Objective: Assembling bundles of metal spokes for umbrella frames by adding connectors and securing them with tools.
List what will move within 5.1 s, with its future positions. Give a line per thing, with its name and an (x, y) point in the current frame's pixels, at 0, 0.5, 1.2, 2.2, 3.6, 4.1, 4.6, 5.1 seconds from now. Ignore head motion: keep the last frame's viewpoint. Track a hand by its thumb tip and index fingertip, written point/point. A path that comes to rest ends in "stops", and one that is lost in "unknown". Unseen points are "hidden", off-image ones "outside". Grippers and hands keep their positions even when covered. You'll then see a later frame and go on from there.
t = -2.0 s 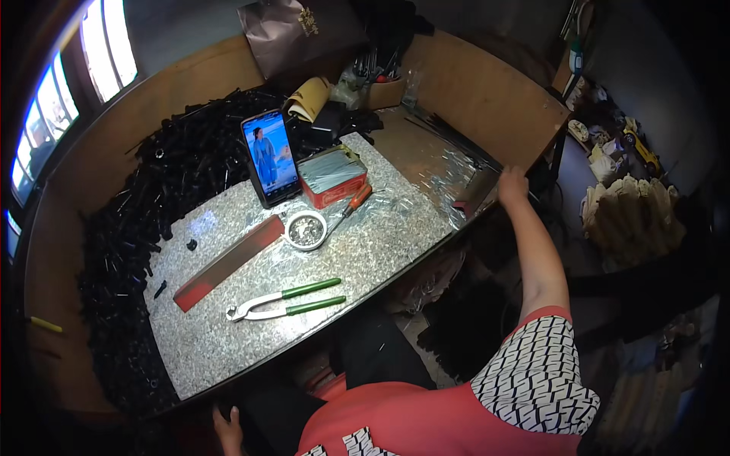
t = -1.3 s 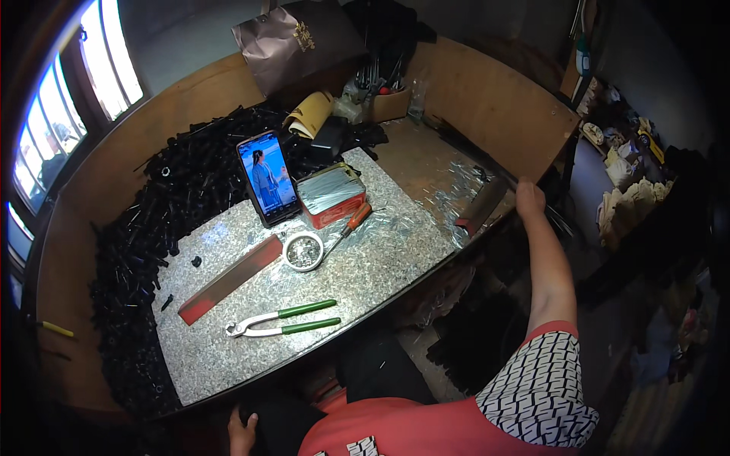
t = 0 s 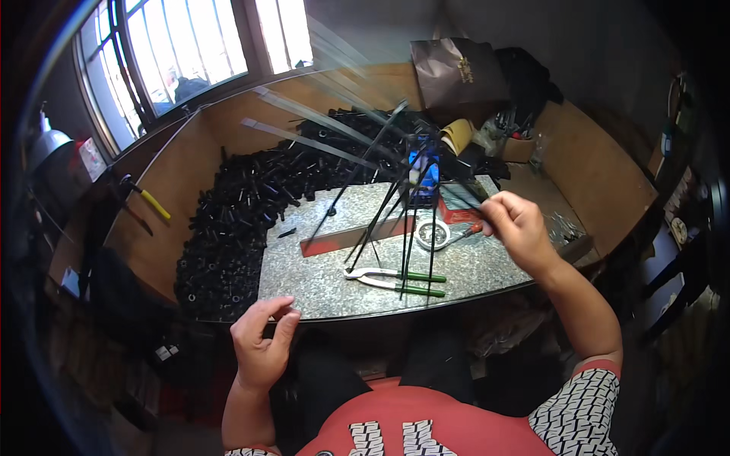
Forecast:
bundle of black umbrella spokes: (411, 165) (321, 238) (300, 241) (324, 238) (309, 237) (312, 233) (284, 245) (285, 260)
left hand: (294, 314)/(289, 301) (267, 301)/(236, 280) (296, 280)/(239, 251) (326, 238)/(349, 238) (322, 231)/(318, 220) (313, 251)/(240, 224) (284, 229)/(278, 217) (277, 231)/(276, 218)
right hand: (484, 206)/(482, 215) (391, 276)/(395, 260) (373, 281)/(376, 274) (355, 261)/(353, 258) (337, 258)/(339, 254) (342, 275)/(347, 279) (343, 302)/(340, 296) (372, 287)/(361, 274)

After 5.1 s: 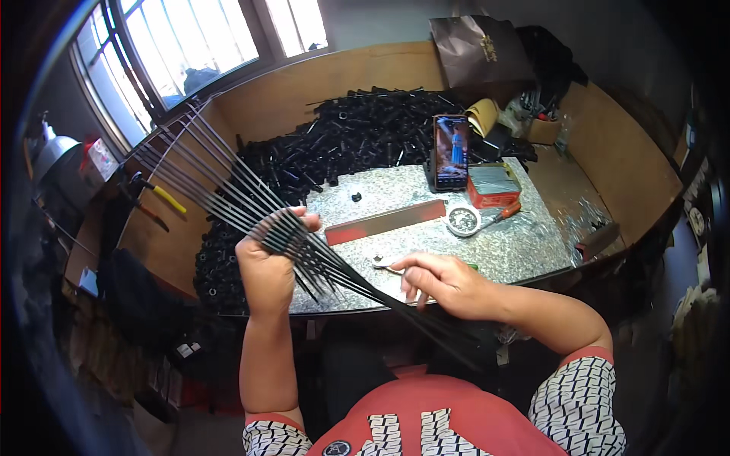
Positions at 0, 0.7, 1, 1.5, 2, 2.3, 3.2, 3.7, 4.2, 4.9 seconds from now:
bundle of black umbrella spokes: (314, 253) (343, 236) (355, 186) (377, 278) (395, 285) (396, 283) stops
left hand: (305, 223)/(303, 208) (345, 204)/(345, 193) (359, 151)/(362, 138) (384, 315)/(400, 271) (407, 319)/(407, 280) (402, 312)/(403, 274) (412, 315)/(395, 271) (411, 316)/(377, 265) (408, 315)/(384, 269) (415, 314)/(382, 272)
right hand: (407, 280)/(394, 265) (423, 301)/(401, 281) (405, 287)/(402, 281) (409, 331)/(410, 330) (424, 335)/(423, 326) (420, 317)/(414, 311) (538, 222)/(532, 221) (542, 187)/(542, 180) (538, 192)/(539, 180) (437, 218)/(437, 222)

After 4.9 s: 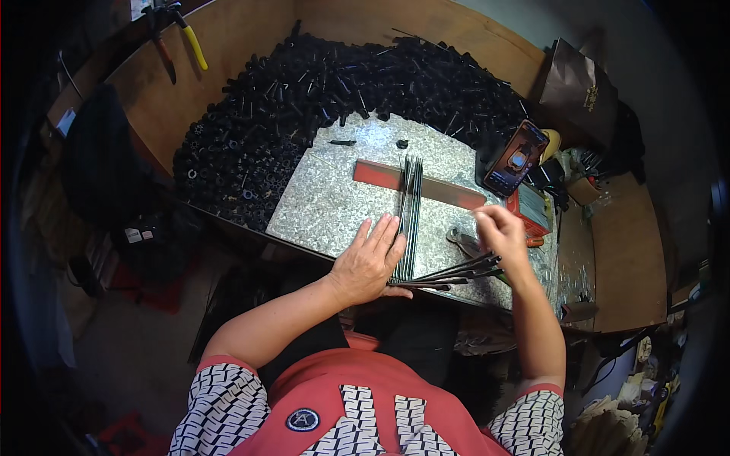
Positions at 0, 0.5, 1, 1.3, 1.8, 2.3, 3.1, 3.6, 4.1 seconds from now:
bundle of black umbrella spokes: (405, 249) (408, 244) (406, 246) (408, 247) (408, 244) (403, 240) (394, 236) stops
left hand: (410, 295)/(399, 237) (410, 296)/(404, 234) (410, 295)/(400, 227) (411, 294)/(402, 232) (409, 296)/(415, 235) (405, 293)/(421, 250) (390, 291)/(408, 238) (393, 292)/(413, 238) (396, 292)/(415, 240)
right hand: (480, 212)/(475, 216) (415, 178)/(411, 185) (427, 162)/(412, 150) (423, 161)/(402, 152) (454, 160)/(444, 140) (547, 180)/(546, 172) (538, 211)/(535, 211) (544, 212)/(539, 213) (544, 213)/(541, 213)

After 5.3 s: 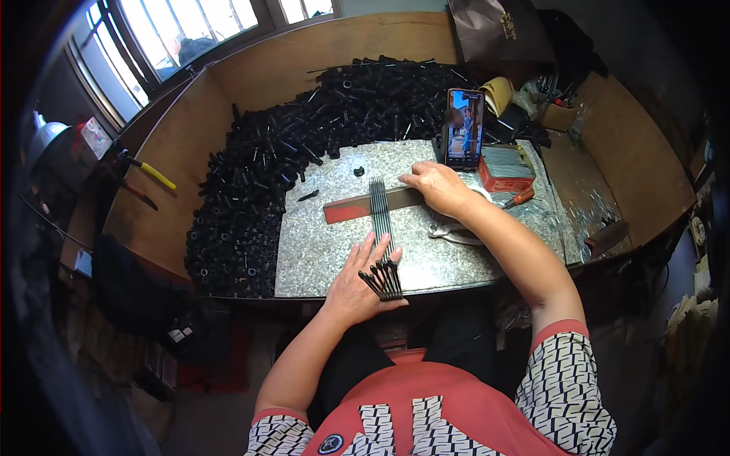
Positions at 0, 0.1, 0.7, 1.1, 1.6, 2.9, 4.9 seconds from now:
right hand: (418, 185)/(407, 179) (413, 185)/(405, 181) (409, 183)/(399, 180) (406, 184)/(397, 180) (411, 181)/(409, 180) (399, 183)/(396, 180) (397, 184)/(396, 183)

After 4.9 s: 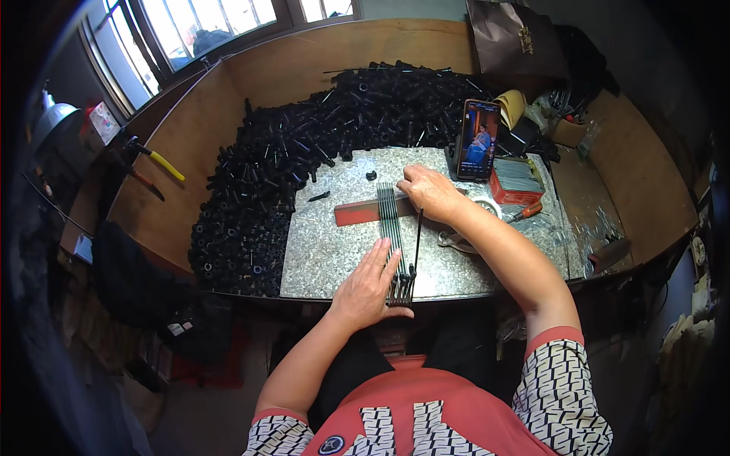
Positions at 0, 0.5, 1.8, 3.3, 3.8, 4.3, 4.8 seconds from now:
right hand: (410, 191)/(408, 189) (408, 191)/(402, 185) (526, 181)/(529, 178) (425, 188)/(421, 186) (420, 188)/(416, 186) (421, 188)/(416, 186) (414, 187)/(414, 185)

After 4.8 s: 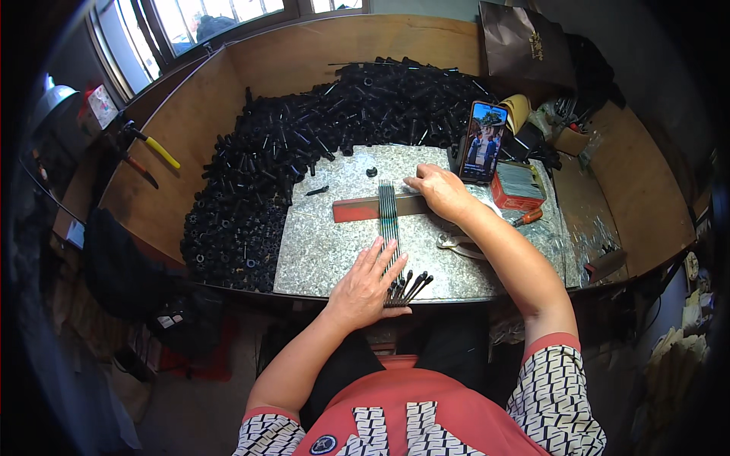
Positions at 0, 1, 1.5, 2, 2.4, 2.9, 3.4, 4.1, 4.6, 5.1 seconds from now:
bundle of black umbrella spokes: hidden hidden (393, 262) (390, 261) (389, 259) (399, 268) (403, 277) (401, 283) stops
right hand: (415, 187)/(414, 184) (411, 187)/(401, 180) (409, 187)/(395, 178) (508, 171)/(501, 164) (525, 186)/(528, 182) (510, 192)/(513, 188) (460, 279)/(438, 264) (463, 287)/(432, 268) (470, 287)/(436, 274) (474, 271)/(461, 261)

